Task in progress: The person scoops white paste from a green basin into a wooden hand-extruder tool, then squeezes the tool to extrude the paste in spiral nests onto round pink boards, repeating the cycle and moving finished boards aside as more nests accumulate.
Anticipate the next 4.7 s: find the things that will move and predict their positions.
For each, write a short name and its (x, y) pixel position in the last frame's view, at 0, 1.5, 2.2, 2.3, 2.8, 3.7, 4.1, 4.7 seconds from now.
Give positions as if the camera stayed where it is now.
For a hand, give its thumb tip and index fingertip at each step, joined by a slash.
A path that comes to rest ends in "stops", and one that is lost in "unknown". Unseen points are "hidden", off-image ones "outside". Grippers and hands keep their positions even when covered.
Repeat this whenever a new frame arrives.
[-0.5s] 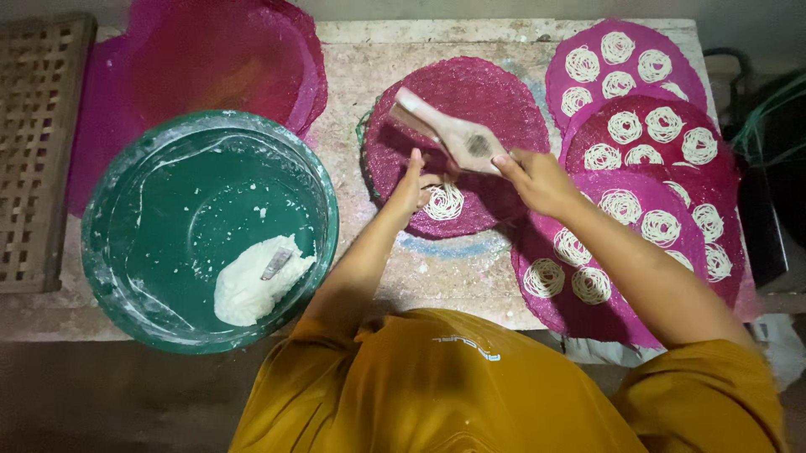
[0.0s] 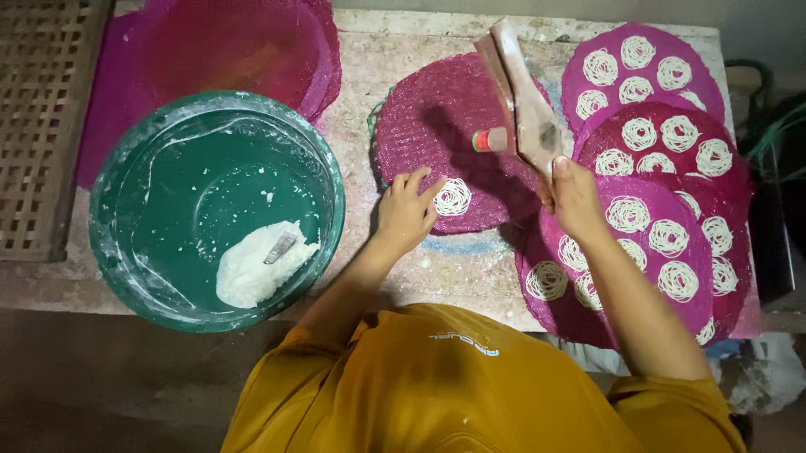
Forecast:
wooden extruder barrel half with red-green nozzle: (506, 136) (186, 243) (174, 221) (167, 217) (165, 230) (153, 256) (160, 242) (236, 232)
wooden extruder handle with white-pink plunger: (536, 128) (313, 258) (143, 138) (141, 136) (142, 151) (122, 185) (130, 173) (269, 175)
paste-covered spatula: (280, 248) (280, 248) (280, 248) (280, 248) (280, 248) (254, 251) (287, 275) (224, 262)
round dark pink mesh board with one nest: (461, 143) (447, 134) stops
left hand: (431, 207)/(444, 179) (206, 271)/(222, 248) (199, 213)/(171, 192) (191, 205)/(154, 181) (195, 216)/(132, 190) (175, 235)/(122, 219) (179, 222)/(126, 202) (264, 239)/(250, 201)
right hand: (564, 158)/(547, 187) (341, 232)/(347, 203) (233, 183)/(214, 151) (230, 173)/(222, 152) (224, 219)/(167, 210) (286, 253)/(289, 250) (335, 274)/(325, 266) (247, 240)/(245, 234)

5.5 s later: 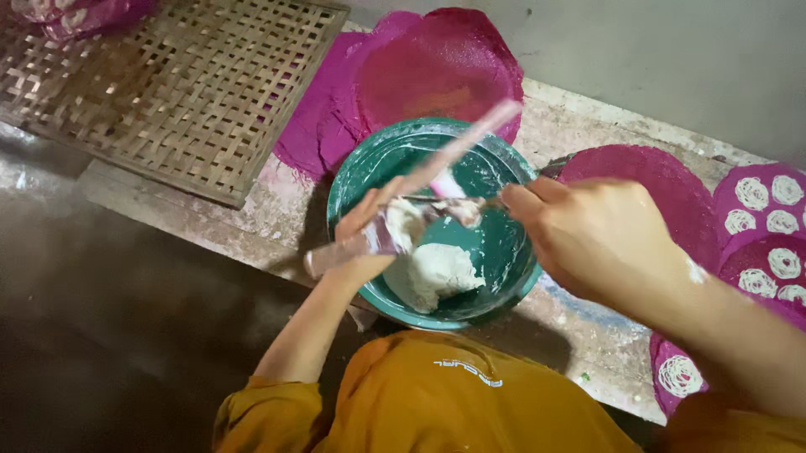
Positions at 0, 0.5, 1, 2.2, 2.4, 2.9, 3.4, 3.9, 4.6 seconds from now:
wooden extruder barrel half with red-green nozzle: (397, 229) (422, 227) (405, 217) (337, 167) (412, 223) (480, 295) (593, 284) (713, 316) (713, 306)
wooden extruder handle with white-pink plunger: (437, 167) (479, 179) (456, 158) (346, 106) (461, 158) (569, 337) (651, 314) (739, 380) (765, 347)
paste-covered spatula: (463, 208) (442, 234) (439, 211) (416, 256) (446, 285) stops
round dark pink mesh board with one nest: (642, 208) (642, 208) (642, 208) (642, 208) (642, 208) (642, 208) (642, 208) (642, 208) (633, 245)
left hand: (412, 233)/(403, 184) (441, 241)/(443, 194) (428, 231)/(420, 173) (362, 181)/(352, 162) (428, 245)/(440, 234) (523, 334)/(530, 306) (613, 307)/(614, 264) (552, 229)/(556, 211) (553, 280)/(534, 252)
right hand: (537, 222)/(513, 202) (463, 233)/(448, 230) (489, 216)/(471, 202) (448, 270)/(431, 254) (485, 219)/(477, 157) (578, 340)/(569, 312) (659, 401)/(609, 343) (677, 414)/(678, 404) (708, 381)/(704, 340)

